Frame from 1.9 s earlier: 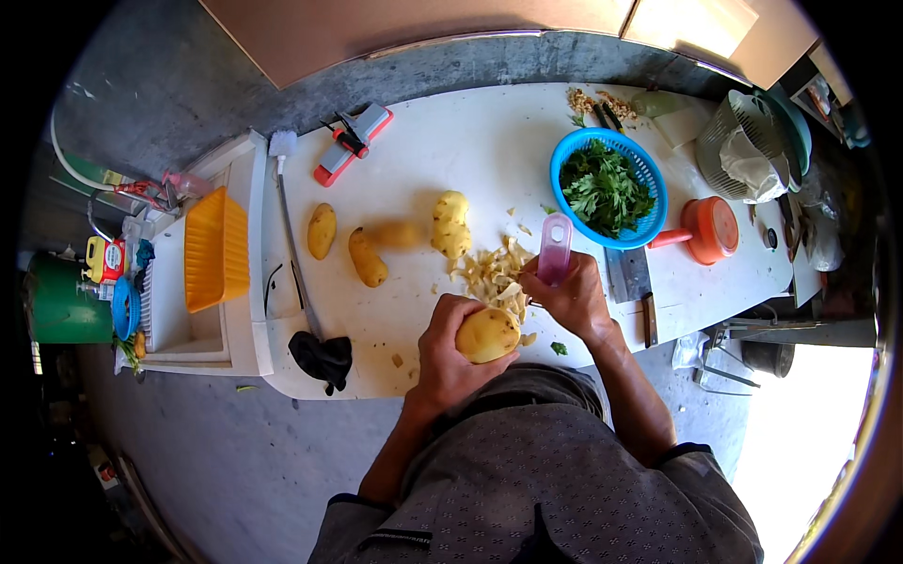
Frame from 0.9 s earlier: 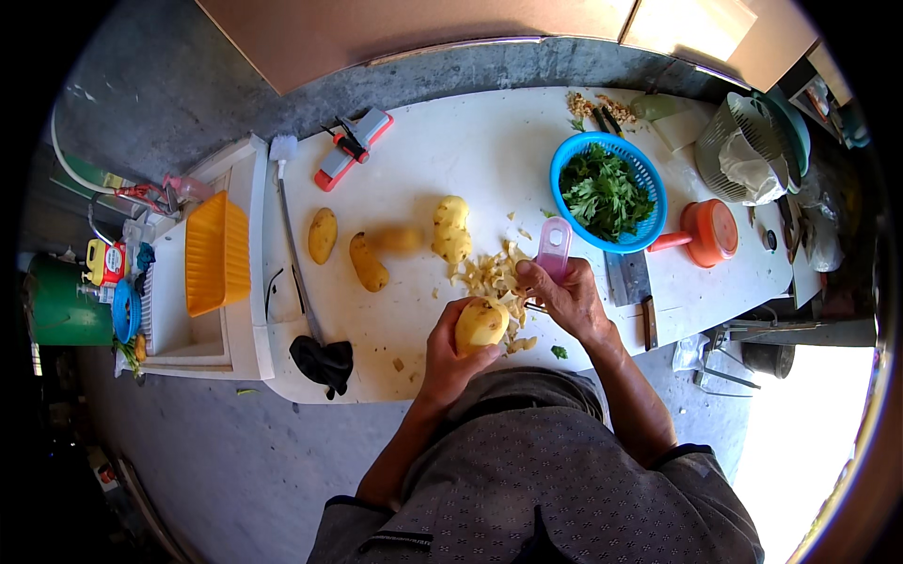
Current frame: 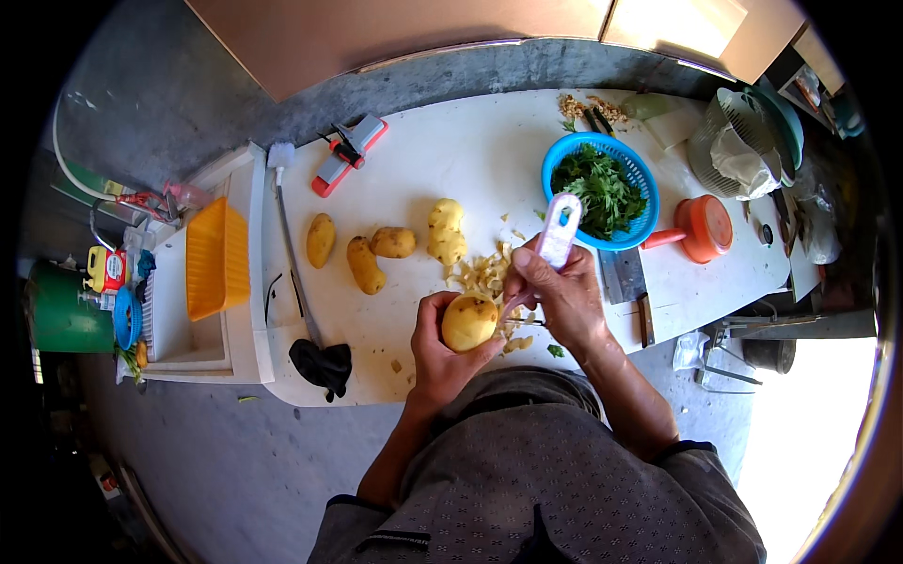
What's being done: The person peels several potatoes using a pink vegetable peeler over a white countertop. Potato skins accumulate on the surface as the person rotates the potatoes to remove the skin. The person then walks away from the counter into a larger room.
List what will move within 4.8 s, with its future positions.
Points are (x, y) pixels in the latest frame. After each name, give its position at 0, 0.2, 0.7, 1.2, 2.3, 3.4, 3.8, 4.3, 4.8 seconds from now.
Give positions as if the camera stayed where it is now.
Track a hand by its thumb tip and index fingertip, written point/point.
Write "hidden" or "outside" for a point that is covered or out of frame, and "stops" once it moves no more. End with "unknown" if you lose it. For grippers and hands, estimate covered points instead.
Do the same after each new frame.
pink vegetable peeler: (545, 257) (521, 262) (513, 266) (503, 272) (514, 268) (541, 252) (516, 290) (528, 269) (508, 274)
mostly peeled yellow potato: (470, 321) (478, 325) (479, 330) (482, 347) (472, 331) (464, 340) (462, 329) (469, 331) (479, 349)
left hand: (500, 337)/(460, 300) (509, 338)/(466, 300) (506, 340)/(469, 305) (508, 360)/(473, 317) (503, 344)/(461, 305) (487, 364)/(465, 316) (488, 342)/(452, 303) (500, 345)/(464, 304) (508, 366)/(475, 319)
right hand: (520, 251)/(515, 271) (484, 261)/(489, 273) (485, 259)/(487, 276) (474, 277)/(480, 289) (484, 271)/(481, 286) (513, 250)/(519, 267) (481, 313)/(498, 310) (486, 275)/(491, 285) (475, 281)/(481, 296)

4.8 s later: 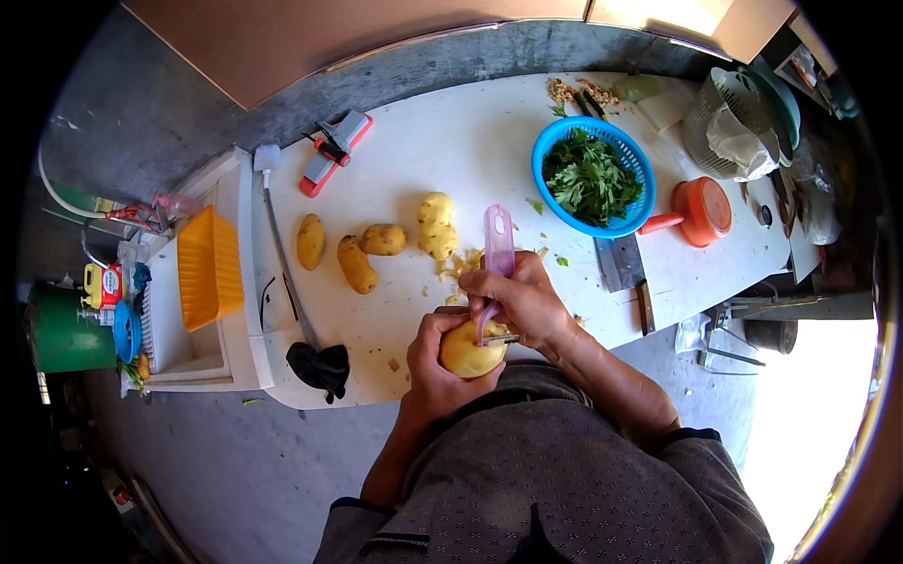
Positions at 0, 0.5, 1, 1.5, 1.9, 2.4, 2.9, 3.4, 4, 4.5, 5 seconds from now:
pink vegetable peeler: (498, 271) (499, 254) (510, 265) (498, 264) (521, 260) (546, 242) (528, 244) (503, 259) (511, 249) (515, 259) (501, 265)
mostly peeled yellow potato: (473, 348) (468, 377) (467, 347) (471, 355) (469, 350) (476, 354) (471, 330) (464, 324) (462, 330) (461, 333) (469, 342)
left hand: (503, 364)/(466, 318) (492, 407)/(470, 349) (495, 365)/(463, 318) (499, 372)/(470, 329) (498, 365)/(462, 319) (504, 372)/(468, 324) (493, 348)/(462, 289) (491, 335)/(454, 294) (488, 345)/(453, 300) (488, 347)/(455, 301) (491, 359)/(470, 310)
right hand: (464, 279)/(472, 295) (471, 262)/(474, 275) (471, 281)/(481, 289) (465, 275)/(481, 291) (480, 272)/(492, 287) (508, 249)/(531, 265) (499, 236)/(501, 267) (472, 251)/(474, 281) (492, 237)/(491, 263) (482, 259)/(491, 280) (468, 270)/(477, 286)

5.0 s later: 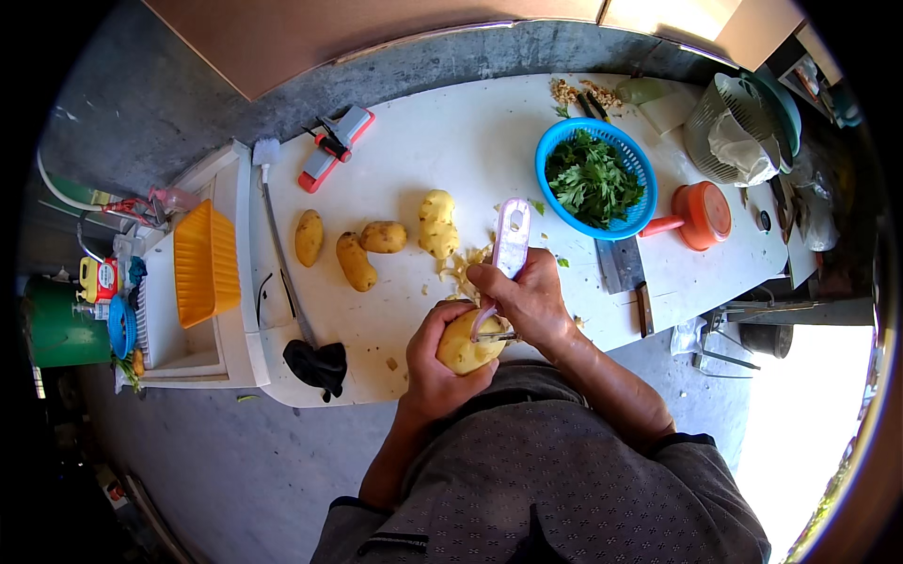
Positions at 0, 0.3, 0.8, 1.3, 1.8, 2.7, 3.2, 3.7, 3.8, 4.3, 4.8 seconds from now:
pink vegetable peeler: (505, 265) (568, 218) (515, 267) (503, 274) (527, 264) (492, 289) (511, 271) (490, 277) (488, 279) (533, 250) (537, 274)
mostly peeled yellow potato: (471, 343) (466, 350) (472, 347) (475, 366) (465, 347) (469, 364) (467, 351) (470, 357) (470, 358) (467, 356) (463, 350)
left hand: (493, 360)/(473, 310) (490, 371)/(471, 320) (493, 373)/(477, 313) (496, 394)/(476, 337) (483, 371)/(461, 315) (481, 391)/(474, 333) (489, 379)/(465, 322) (479, 388)/(469, 327) (476, 391)/(470, 329) (472, 387)/(469, 325) (468, 378)/(468, 319)
right hand: (472, 270)/(480, 286) (535, 218)/(542, 238) (485, 266)/(491, 284) (479, 276)/(486, 292) (491, 267)/(500, 284) (461, 310)/(480, 322) (479, 275)/(486, 294) (465, 295)/(479, 311) (463, 299)/(479, 313) (498, 255)/(519, 270) (502, 282)/(506, 291)

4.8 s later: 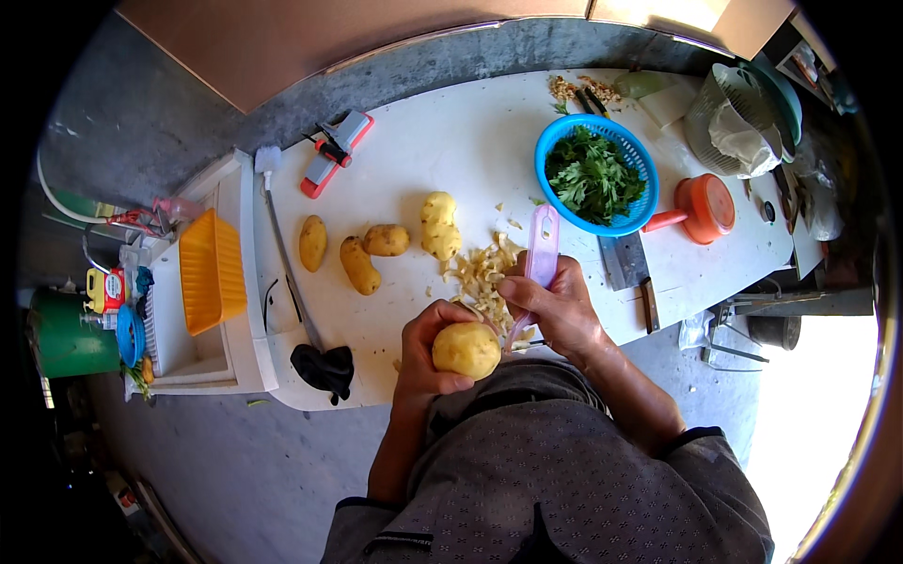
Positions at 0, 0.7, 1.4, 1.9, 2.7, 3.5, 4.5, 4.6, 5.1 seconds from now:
pink vegetable peeler: (536, 274) (528, 259) (533, 253) (530, 263) (534, 268) (501, 277) (511, 283) stops
mostly peeled yellow potato: (466, 351) (480, 356) (471, 341) (471, 342) (461, 340) (479, 361) stops
left hand: (470, 378)/(470, 320) (498, 387)/(484, 324) (485, 367)/(475, 312) (480, 361)/(481, 315) (463, 350)/(470, 311) (485, 385)/(480, 335) (496, 379)/(483, 329) (496, 379)/(482, 330) (495, 385)/(480, 338)
right hand: (502, 283)/(507, 291) (497, 256)/(504, 277) (500, 250)/(506, 271) (501, 265)/(505, 276) (501, 284)/(514, 287) (473, 296)/(481, 305) (479, 308)/(484, 310) stops

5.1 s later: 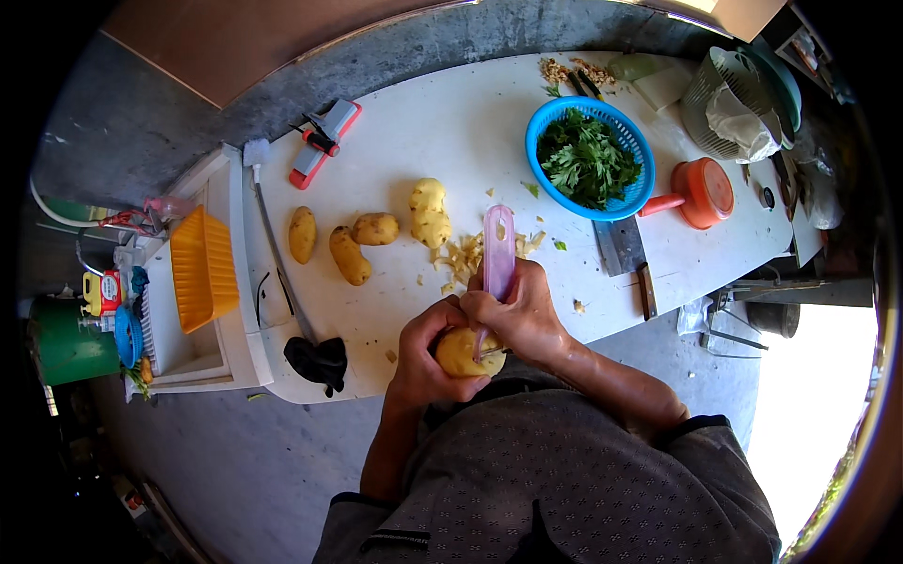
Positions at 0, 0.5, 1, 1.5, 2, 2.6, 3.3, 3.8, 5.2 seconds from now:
pink vegetable peeler: (497, 276) (489, 274) (544, 233) (531, 285) (532, 266) (493, 282) (552, 288) (562, 294) (506, 229)
mostly peeled yellow potato: (470, 354) (470, 364) (469, 355) (464, 323) (471, 319) (477, 324) (480, 199) (467, 190) (460, 199)
long oval yellow-brown potato: (302, 234) (302, 234) (302, 234) (302, 234) (302, 234) (302, 234) (302, 234) (302, 234) (374, 261)
left hand: (486, 376)/(470, 329) (479, 389)/(473, 342) (487, 381)/(474, 331) (489, 335)/(458, 296) (493, 330)/(466, 291) (494, 332)/(472, 283) (503, 205)/(478, 182) (488, 195)/(469, 172) (335, 265)/(381, 236)
right hand: (466, 297)/(475, 304) (464, 300)/(472, 306) (507, 241)/(519, 248) (491, 314)/(510, 310) (502, 286)/(512, 282) (485, 300)/(498, 289) (538, 304)/(549, 306) (545, 301)/(553, 313) (463, 251)/(467, 248)

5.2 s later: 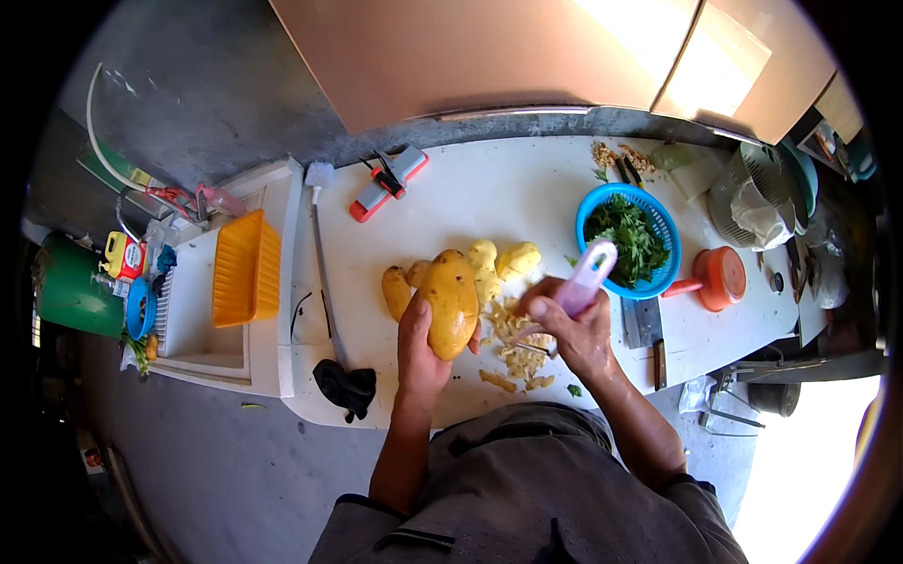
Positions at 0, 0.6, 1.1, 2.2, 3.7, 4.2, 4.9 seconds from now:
pink vegetable peeler: (569, 296) (521, 316) (530, 310) (559, 298) (528, 324) (537, 302) (548, 295)
long oval yellow-brown potato: (449, 303) (477, 320) (487, 339) (488, 340) (488, 337) (496, 350) (506, 360)
left hand: (412, 299)/(455, 283) (437, 325)/(475, 305) (445, 327)/(484, 316) (513, 352)/(496, 313) (455, 330)/(486, 309) (458, 336)/(498, 326) (471, 344)/(517, 338)
right hand: (533, 309)/(532, 307) (482, 329)/(486, 284) (493, 318)/(489, 301) (532, 291)/(518, 320) (491, 335)/(490, 313) (502, 301)/(499, 313) (515, 293)/(512, 310)

